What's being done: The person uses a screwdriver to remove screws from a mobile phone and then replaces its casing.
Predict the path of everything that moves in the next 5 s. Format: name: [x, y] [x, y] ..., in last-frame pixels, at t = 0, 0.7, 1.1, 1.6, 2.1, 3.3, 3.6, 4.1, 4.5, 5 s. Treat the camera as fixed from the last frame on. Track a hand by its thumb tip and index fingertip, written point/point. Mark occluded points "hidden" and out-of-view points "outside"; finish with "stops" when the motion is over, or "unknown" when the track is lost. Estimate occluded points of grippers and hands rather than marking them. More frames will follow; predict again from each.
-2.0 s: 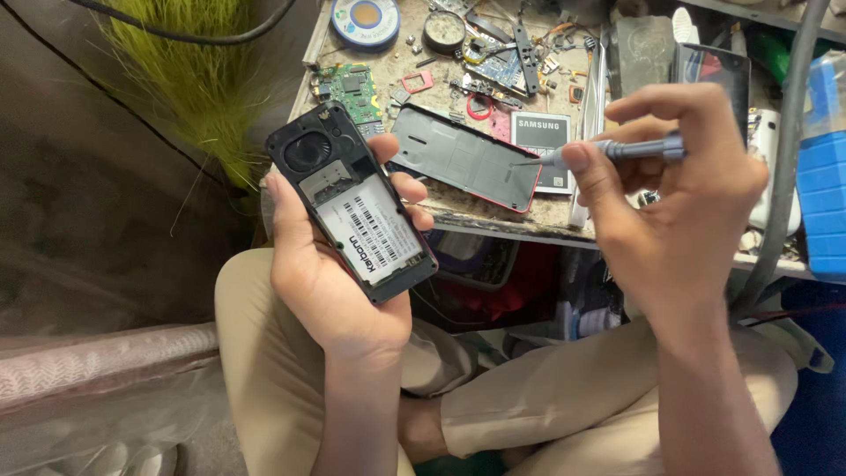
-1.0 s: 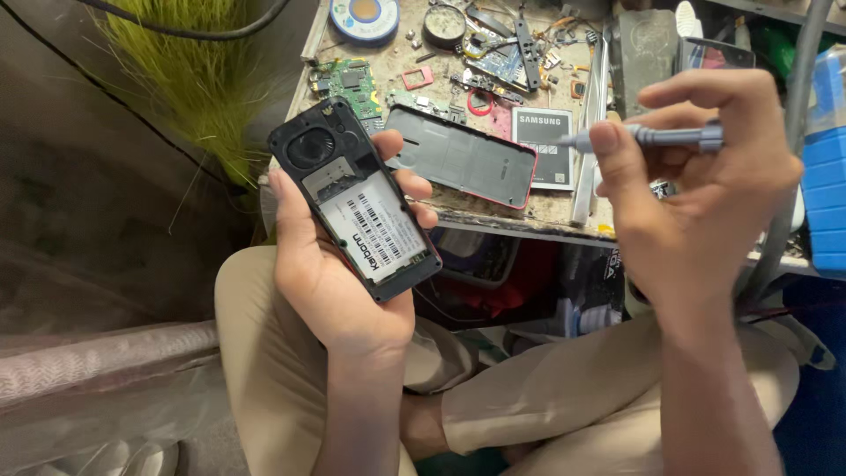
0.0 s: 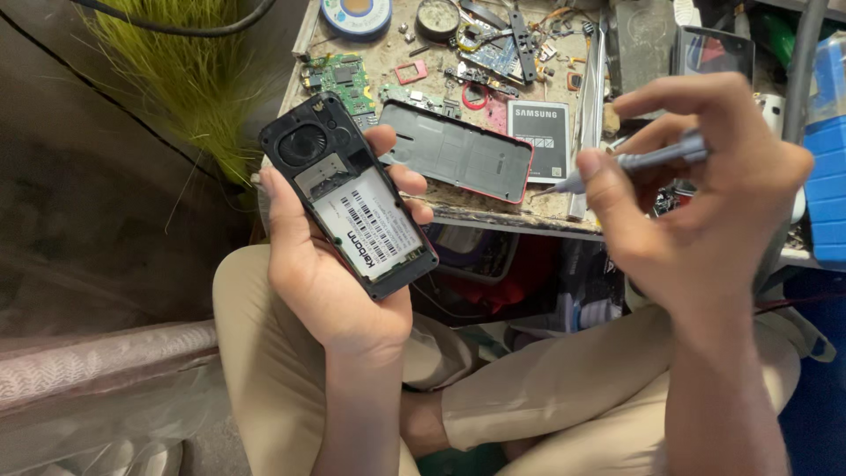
black Karbonn mobile phone: [349, 197] [354, 190] [355, 188] [356, 186] [353, 184] [374, 188] [375, 186] [374, 188] [374, 183] [391, 181]
silver precision screwdriver: [628, 167] [585, 190] [562, 174] [561, 177] [565, 179] [557, 223] [557, 233] [558, 245] [552, 246] [538, 279]
left hand: [257, 179]/[327, 122] [259, 212]/[312, 121] [259, 212]/[311, 121] [257, 208]/[313, 116] [258, 207]/[313, 118] [296, 214]/[355, 133] [296, 200]/[358, 127] [293, 192]/[355, 121] [294, 191]/[361, 126] [311, 172]/[397, 122]
right hand: [593, 141]/[632, 107] [602, 171]/[624, 149] [573, 157]/[592, 138] [569, 164]/[592, 134] [564, 164]/[599, 132] [524, 241]/[549, 207] [501, 235]/[549, 208] [500, 228]/[533, 221] [502, 251]/[543, 231] [495, 277]/[517, 253]

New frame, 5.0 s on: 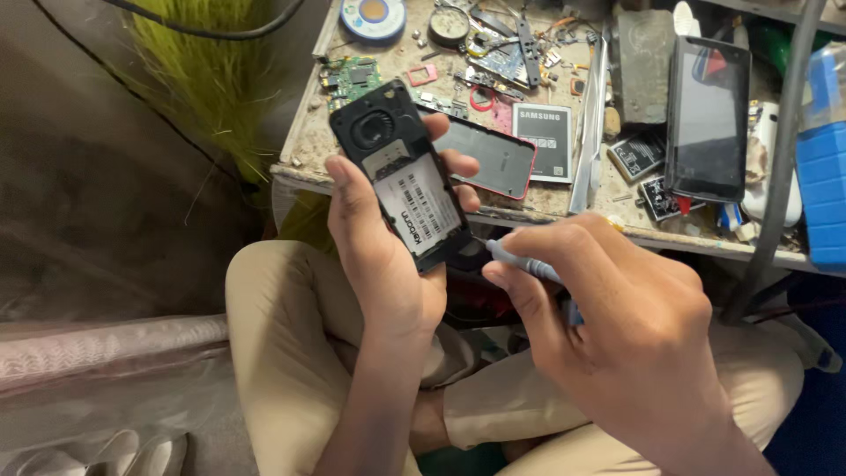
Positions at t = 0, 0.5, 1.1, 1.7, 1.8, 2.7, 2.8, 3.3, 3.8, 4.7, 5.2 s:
black Karbonn mobile phone: [400, 176] [408, 180] [409, 186] [416, 188] [416, 189] [417, 189] [419, 188] [423, 189] [420, 191] [422, 188] [415, 185]
silver precision screwdriver: [537, 268] [500, 281] [491, 282] [489, 284] [493, 283] [500, 302] [507, 298] [525, 284] [502, 298] [527, 290] [528, 284]
left hand: [328, 165]/[408, 121] [334, 160]/[429, 131] [336, 165]/[429, 130] [340, 165]/[438, 140] [338, 166]/[438, 138] [345, 168]/[444, 141] [344, 167]/[444, 140] [351, 166]/[447, 143] [346, 166]/[443, 144] [351, 166]/[447, 140] [344, 166]/[431, 135]
right hand: [497, 267]/[517, 244] [492, 298]/[495, 285] [479, 303]/[488, 283] [479, 303]/[485, 296] [468, 295]/[490, 285] [504, 314]/[500, 278] [493, 304]/[508, 278] [488, 298]/[518, 261] [489, 307]/[488, 280] [489, 296]/[524, 276] [494, 290]/[514, 267]

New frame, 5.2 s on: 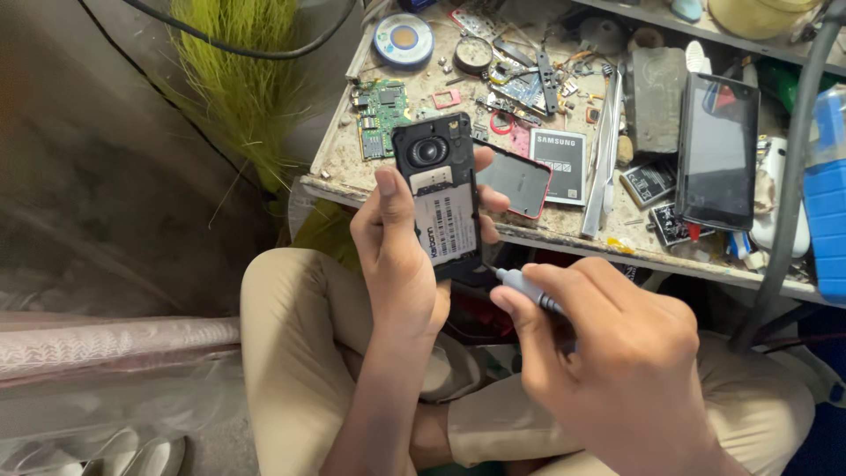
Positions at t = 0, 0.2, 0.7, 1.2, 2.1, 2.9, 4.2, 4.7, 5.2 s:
black Karbonn mobile phone: [440, 197] [439, 197] [431, 195] [428, 196] [423, 199] [421, 193] [425, 197] [430, 197] [420, 193]
silver precision screwdriver: [542, 295] [551, 285] [551, 287] [557, 285] [550, 283] [643, 245] [614, 216] [644, 176] [600, 184]
left hand: [378, 175]/[457, 152] [377, 173]/[455, 152] [371, 176]/[449, 155] [366, 183]/[442, 151] [358, 188]/[426, 150] [356, 186]/[428, 143] [353, 187]/[423, 141] [363, 186]/[434, 146] [407, 175]/[430, 154]
right hand: [509, 299]/[529, 278] [510, 291]/[558, 281] [508, 290]/[552, 292] [516, 294]/[542, 263] [537, 291]/[534, 259] [599, 237]/[624, 223] [583, 215]/[606, 188] [605, 158]/[618, 145] [569, 176]/[597, 159]

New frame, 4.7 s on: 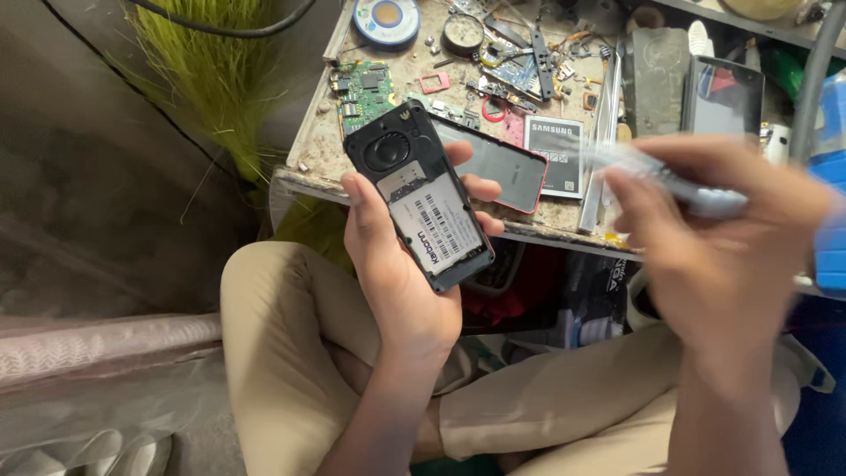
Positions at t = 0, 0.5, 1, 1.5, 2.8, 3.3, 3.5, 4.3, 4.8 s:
black Karbonn mobile phone: [419, 196] [408, 193] [419, 184] [419, 189] [445, 201] [469, 210] [475, 214] [499, 217] [476, 215]
silver precision screwdriver: [654, 173] [604, 181] [597, 192] [608, 205] [655, 188] [669, 182] [668, 181] [684, 158] [678, 161]
left hand: [343, 185]/[422, 138] [392, 174]/[417, 148] [484, 190]/[440, 148] [482, 189]/[455, 162] [502, 207]/[462, 170] [518, 216]/[473, 175] [519, 215]/[480, 174] [537, 219]/[500, 179] [530, 218]/[480, 178]
right hand: [612, 152]/[626, 138] [571, 171]/[602, 153] [571, 187]/[589, 168] [573, 197]/[594, 174] [650, 176]/[636, 178] [671, 176]/[647, 174] [670, 173]/[646, 171] [634, 191]/[757, 112] [619, 196]/[784, 117]

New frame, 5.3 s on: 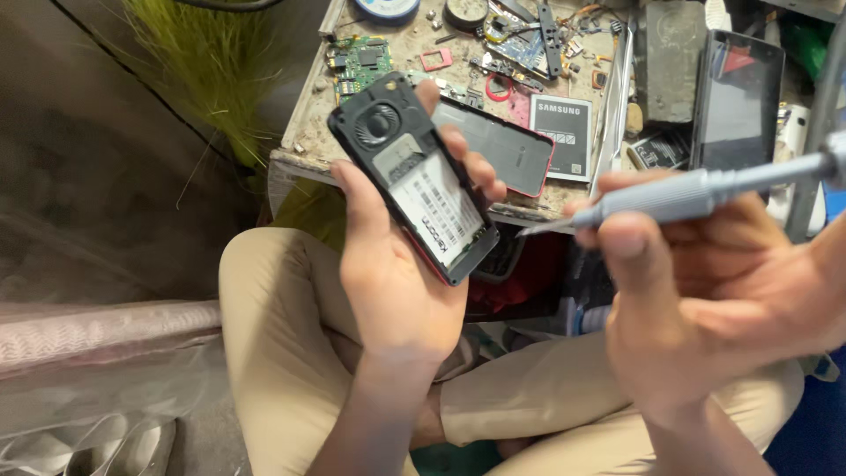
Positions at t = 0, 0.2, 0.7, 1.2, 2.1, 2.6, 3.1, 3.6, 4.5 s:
black Karbonn mobile phone: [414, 178] [398, 181] [396, 184] [398, 183] [398, 193] [400, 192] [399, 192] [402, 194] [410, 195]
silver precision screwdriver: [694, 193] [642, 235] [606, 230] [598, 229] [571, 244] [571, 252] [565, 251] [563, 256] [567, 263]
left hand: [331, 169]/[422, 103] [306, 176]/[394, 107] [305, 181]/[392, 114] [310, 181]/[395, 111] [323, 199]/[393, 121] [324, 198]/[401, 119] [322, 196]/[396, 115] [328, 197]/[398, 119] [334, 193]/[411, 114]
right hand: [636, 212]/[816, 149] [578, 254]/[786, 189] [545, 246]/[733, 167] [538, 250]/[703, 159] [573, 268]/[671, 190] [545, 263]/[658, 189] [537, 272]/[657, 173] [556, 276]/[653, 191] [551, 272]/[649, 203]

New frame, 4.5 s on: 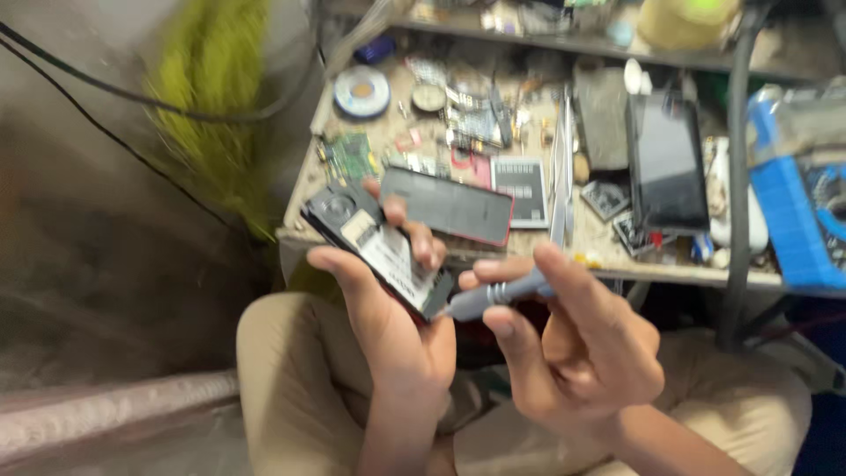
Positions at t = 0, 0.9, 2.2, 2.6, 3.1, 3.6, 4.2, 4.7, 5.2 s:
silver precision screwdriver: [502, 292] [486, 327] [499, 306] [497, 294] [475, 335] [474, 326] [491, 313] [477, 339] [480, 329]
right hand: [495, 301]/[554, 237] [464, 343]/[525, 297] [470, 327]/[553, 268] [482, 323]/[535, 249] [474, 340]/[505, 319] [480, 321]/[503, 305] [460, 333]/[534, 274] [443, 396]/[495, 342] [447, 364]/[499, 326]

